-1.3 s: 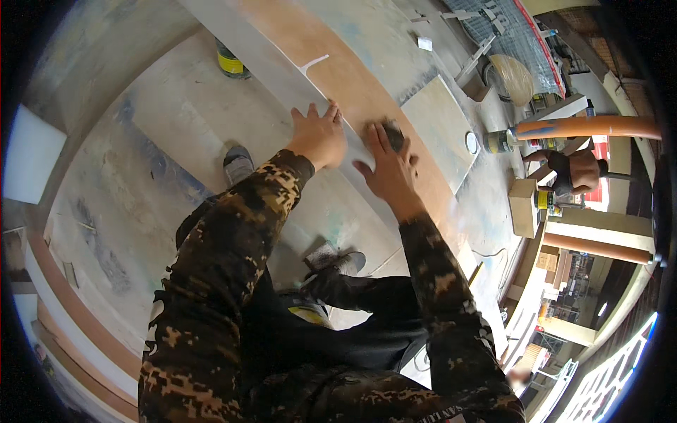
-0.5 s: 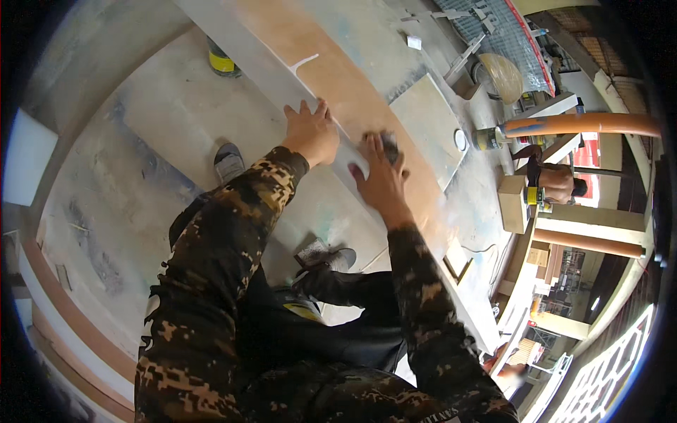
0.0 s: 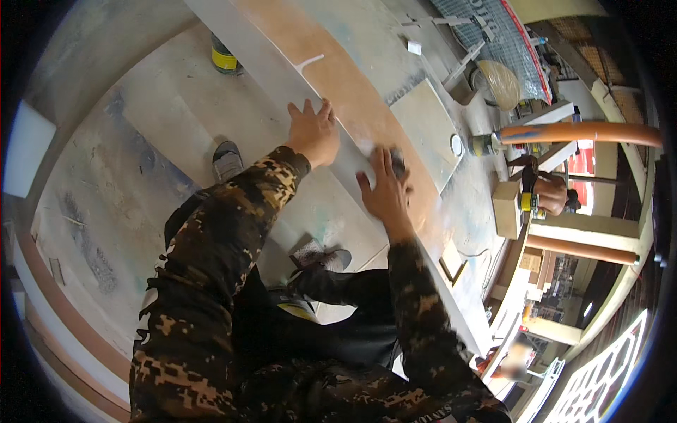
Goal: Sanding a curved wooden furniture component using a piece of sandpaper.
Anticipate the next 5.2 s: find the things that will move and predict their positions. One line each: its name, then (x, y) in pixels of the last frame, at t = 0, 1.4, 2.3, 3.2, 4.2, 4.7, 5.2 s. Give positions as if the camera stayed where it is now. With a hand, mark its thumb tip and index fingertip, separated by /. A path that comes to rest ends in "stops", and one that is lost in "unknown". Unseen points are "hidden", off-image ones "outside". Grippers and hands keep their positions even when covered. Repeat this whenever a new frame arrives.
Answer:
dark folded sandpaper: (397, 164) (381, 164) (372, 146) (366, 134) (379, 166) (385, 171) (390, 144)
right hand: (352, 171)/(372, 145) (354, 190)/(361, 158) (351, 174)/(355, 144) (341, 163)/(350, 133) (346, 193)/(365, 156) (339, 187)/(369, 152) (352, 155)/(377, 134)

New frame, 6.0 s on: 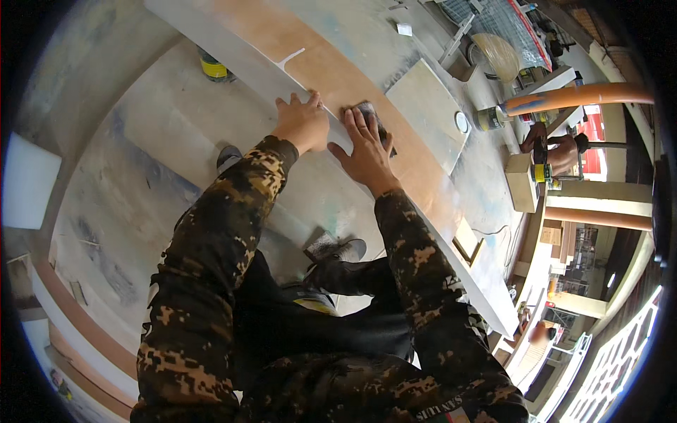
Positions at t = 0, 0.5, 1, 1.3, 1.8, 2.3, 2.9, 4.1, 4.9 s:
dark folded sandpaper: (368, 119) (366, 126) (381, 150) (365, 120) (380, 181) (361, 160) (314, 146) (311, 144) (300, 109)
left hand: (310, 136)/(311, 102) (305, 136)/(306, 105) (305, 137)/(307, 103) (309, 138)/(307, 103) (338, 173)/(346, 127) (352, 174)/(357, 156) (331, 158)/(340, 130) (332, 147)/(342, 125) (324, 127)/(334, 104)
right hand: (333, 152)/(349, 116) (339, 163)/(349, 127) (354, 181)/(361, 146) (342, 155)/(344, 121) (386, 191)/(402, 157) (389, 174)/(400, 156) (417, 175)/(433, 169) stops

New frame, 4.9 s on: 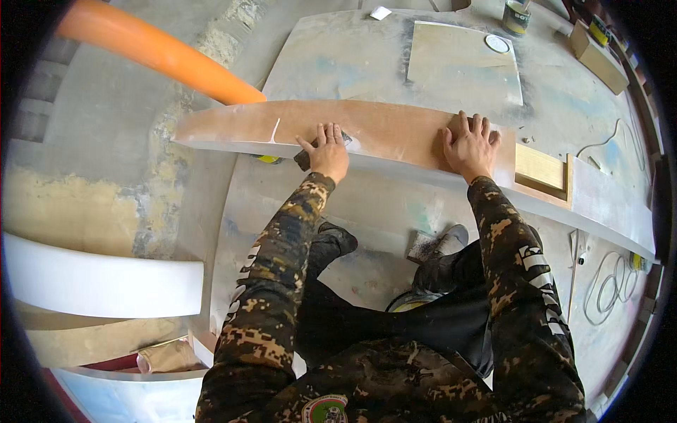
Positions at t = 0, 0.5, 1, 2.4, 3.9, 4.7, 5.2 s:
dark folded sandpaper: (317, 152) (352, 166) (312, 155) (313, 168) (336, 149) (325, 155) (318, 154)
left hand: (345, 151)/(341, 129) (368, 163)/(372, 139) (338, 151)/(328, 128) (341, 159)/(332, 135) (350, 151)/(348, 126) (341, 155)/(342, 130) (335, 155)/(334, 130)

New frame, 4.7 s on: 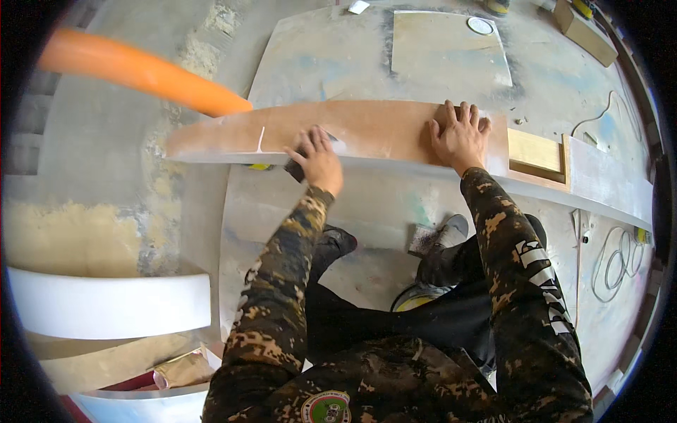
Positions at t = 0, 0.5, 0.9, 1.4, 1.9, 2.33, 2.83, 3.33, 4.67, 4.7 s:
dark folded sandpaper: (308, 158) (300, 158) (303, 148) (313, 172) (304, 166) (310, 150) (316, 161) (295, 166) (298, 146) (297, 146)
left hand: (325, 156)/(323, 130) (318, 157)/(314, 131) (313, 165)/(313, 136) (310, 175)/(308, 149) (305, 166)/(308, 145) (322, 171)/(318, 140) (340, 169)/(340, 143) (313, 179)/(315, 152) (312, 165)/(313, 130) (312, 164)/(313, 130)
right hand: (437, 123)/(452, 102) (439, 122)/(454, 101) (438, 121)/(453, 100) (442, 122)/(457, 102) (444, 121)/(458, 100) (444, 120)/(459, 99) (445, 121)/(458, 100) (410, 128)/(426, 105) (430, 119)/(449, 101) (430, 119)/(448, 101)

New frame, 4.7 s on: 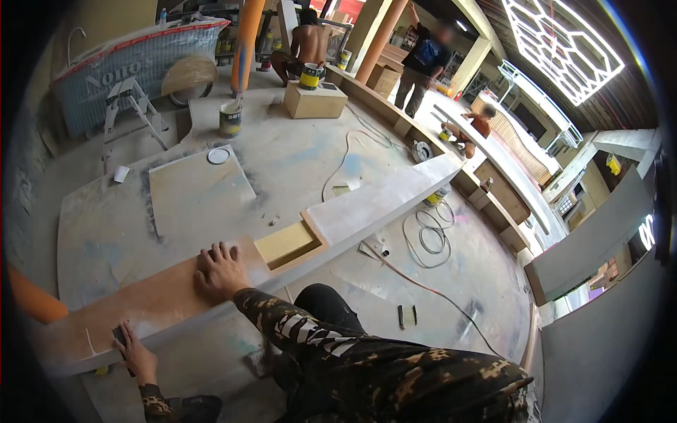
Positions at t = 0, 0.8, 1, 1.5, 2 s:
dark folded sandpaper: (121, 341) (83, 327) (118, 327) (162, 366) (162, 366)
left hand: (141, 353)/(124, 321) (109, 338)/(91, 308) (125, 347)/(102, 316) (169, 383)/(152, 350) (171, 385)/(151, 352)

